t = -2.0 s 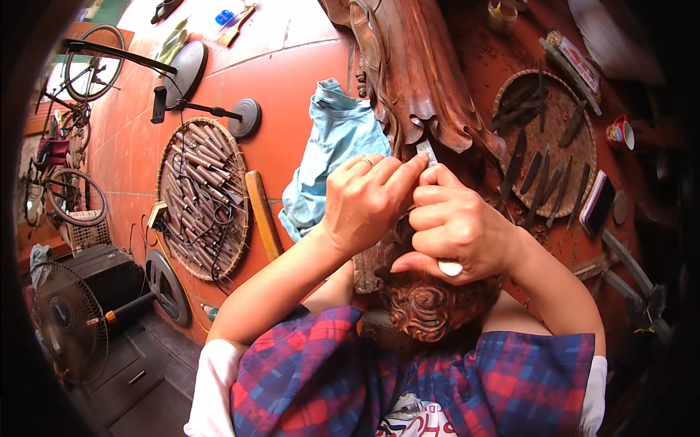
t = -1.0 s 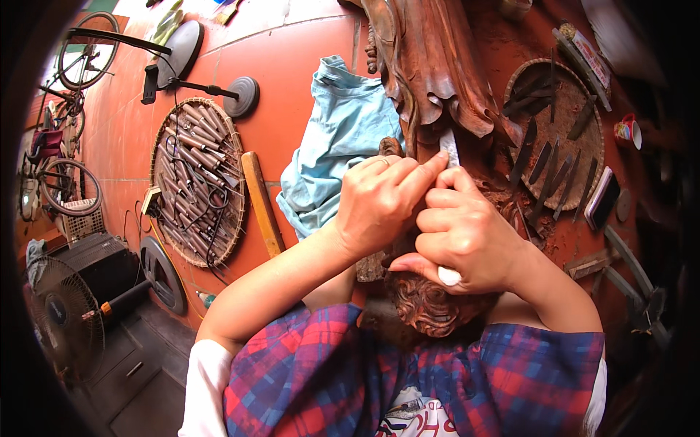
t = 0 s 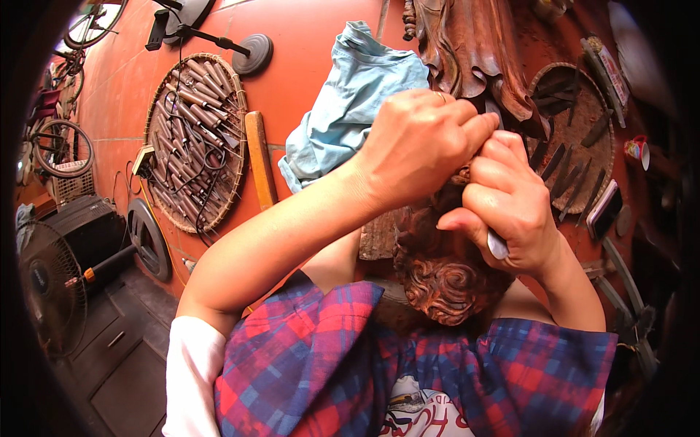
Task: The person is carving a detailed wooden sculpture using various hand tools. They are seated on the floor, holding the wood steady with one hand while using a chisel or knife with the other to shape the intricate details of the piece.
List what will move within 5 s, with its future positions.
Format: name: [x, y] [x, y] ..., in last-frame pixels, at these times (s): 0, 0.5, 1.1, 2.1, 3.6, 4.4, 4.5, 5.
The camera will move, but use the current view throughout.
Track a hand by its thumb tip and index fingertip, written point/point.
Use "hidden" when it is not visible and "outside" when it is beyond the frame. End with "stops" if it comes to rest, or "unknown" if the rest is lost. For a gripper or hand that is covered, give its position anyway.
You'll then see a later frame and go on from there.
flat steel scraper blade: [494, 177] [507, 207] [581, 245] [504, 187] [508, 180] [524, 217] [538, 227] [482, 233]
left hand: [465, 147]/[490, 117] [475, 174]/[502, 147] [522, 263]/[497, 247] [476, 164]/[509, 130] [455, 164]/[495, 119] [504, 276]/[477, 275] [497, 267]/[480, 253] [444, 190]/[488, 169]
right hand: [434, 230]/[465, 214] [451, 278]/[490, 250] [551, 228]/[557, 214] [500, 200]/[496, 178] [498, 193]/[498, 174] [517, 231]/[521, 193] [513, 236]/[524, 208] [454, 292]/[480, 257]

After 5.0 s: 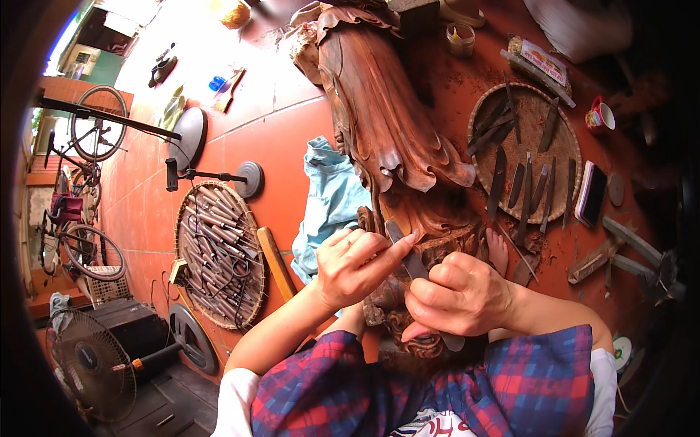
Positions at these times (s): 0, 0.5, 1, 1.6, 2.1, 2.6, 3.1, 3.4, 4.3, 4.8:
flat steel scraper blade: [421, 282] [453, 296] [422, 281] [404, 238] [404, 245] [400, 240] [411, 255] [407, 242] [413, 246] [412, 243]
left hand: [391, 260]/[411, 237] [359, 264]/[349, 246] [392, 261]/[403, 243] [388, 230]/[401, 198] [386, 234]/[401, 203] [384, 224]/[392, 204] [400, 237]/[398, 225] [393, 233]/[400, 209] [396, 233]/[406, 207] [400, 223]/[408, 199]
right hand: [411, 329]/[418, 300] [441, 363]/[439, 310] [408, 358]/[410, 320] [380, 296]/[401, 279] [370, 301]/[392, 282] [369, 299]/[391, 278] [386, 334]/[405, 308] [380, 313]/[401, 291] [379, 309]/[404, 291] [378, 303]/[405, 286]

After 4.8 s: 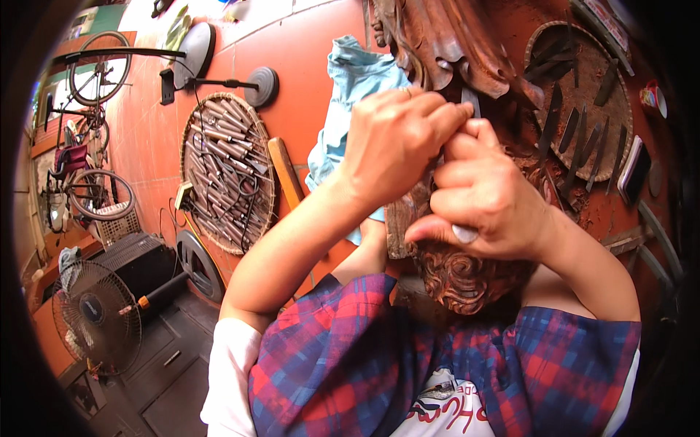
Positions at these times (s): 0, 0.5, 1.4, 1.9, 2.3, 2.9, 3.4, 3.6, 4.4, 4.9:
flat steel scraper blade: [467, 164] [469, 167] [452, 150] [468, 173] [486, 165] [518, 157] [511, 141] [520, 143] [523, 155] [508, 151]
left hand: [450, 136]/[464, 107] [451, 140]/[465, 113] [432, 133]/[446, 101] [445, 147]/[457, 120] [457, 143]/[467, 114] [473, 165]/[488, 115] [469, 162]/[477, 107] [472, 168]/[477, 111] [479, 181]/[484, 120] [474, 175]/[478, 112]
right hand: [416, 239]/[451, 219] [423, 239]/[459, 223] [411, 232]/[440, 213] [423, 249]/[455, 230] [450, 242]/[483, 217] [496, 142]/[512, 144] [487, 123]/[507, 129] [491, 126]/[511, 131] [495, 134]/[514, 141] [487, 137]/[503, 141]

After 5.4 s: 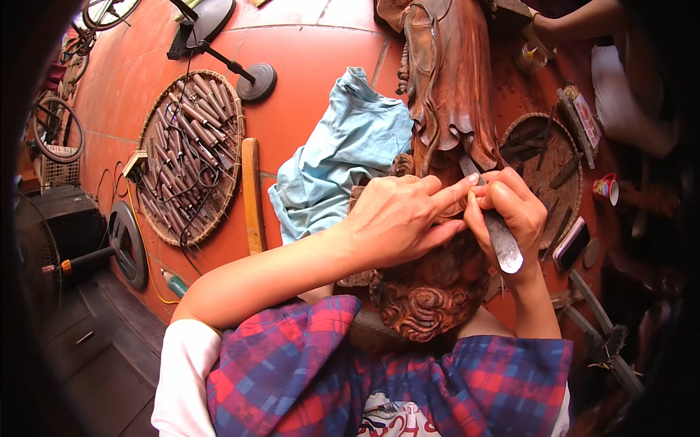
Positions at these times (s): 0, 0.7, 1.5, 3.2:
flat steel scraper blade: [491, 214] [495, 220] [493, 221] [446, 214]
left hand: [451, 224]/[472, 173] [454, 232]/[474, 185] [451, 234]/[477, 182] [423, 184]/[447, 165]
right hand: [473, 197]/[486, 201] [476, 203]/[488, 211] [477, 209]/[487, 210] [409, 286]/[434, 265]

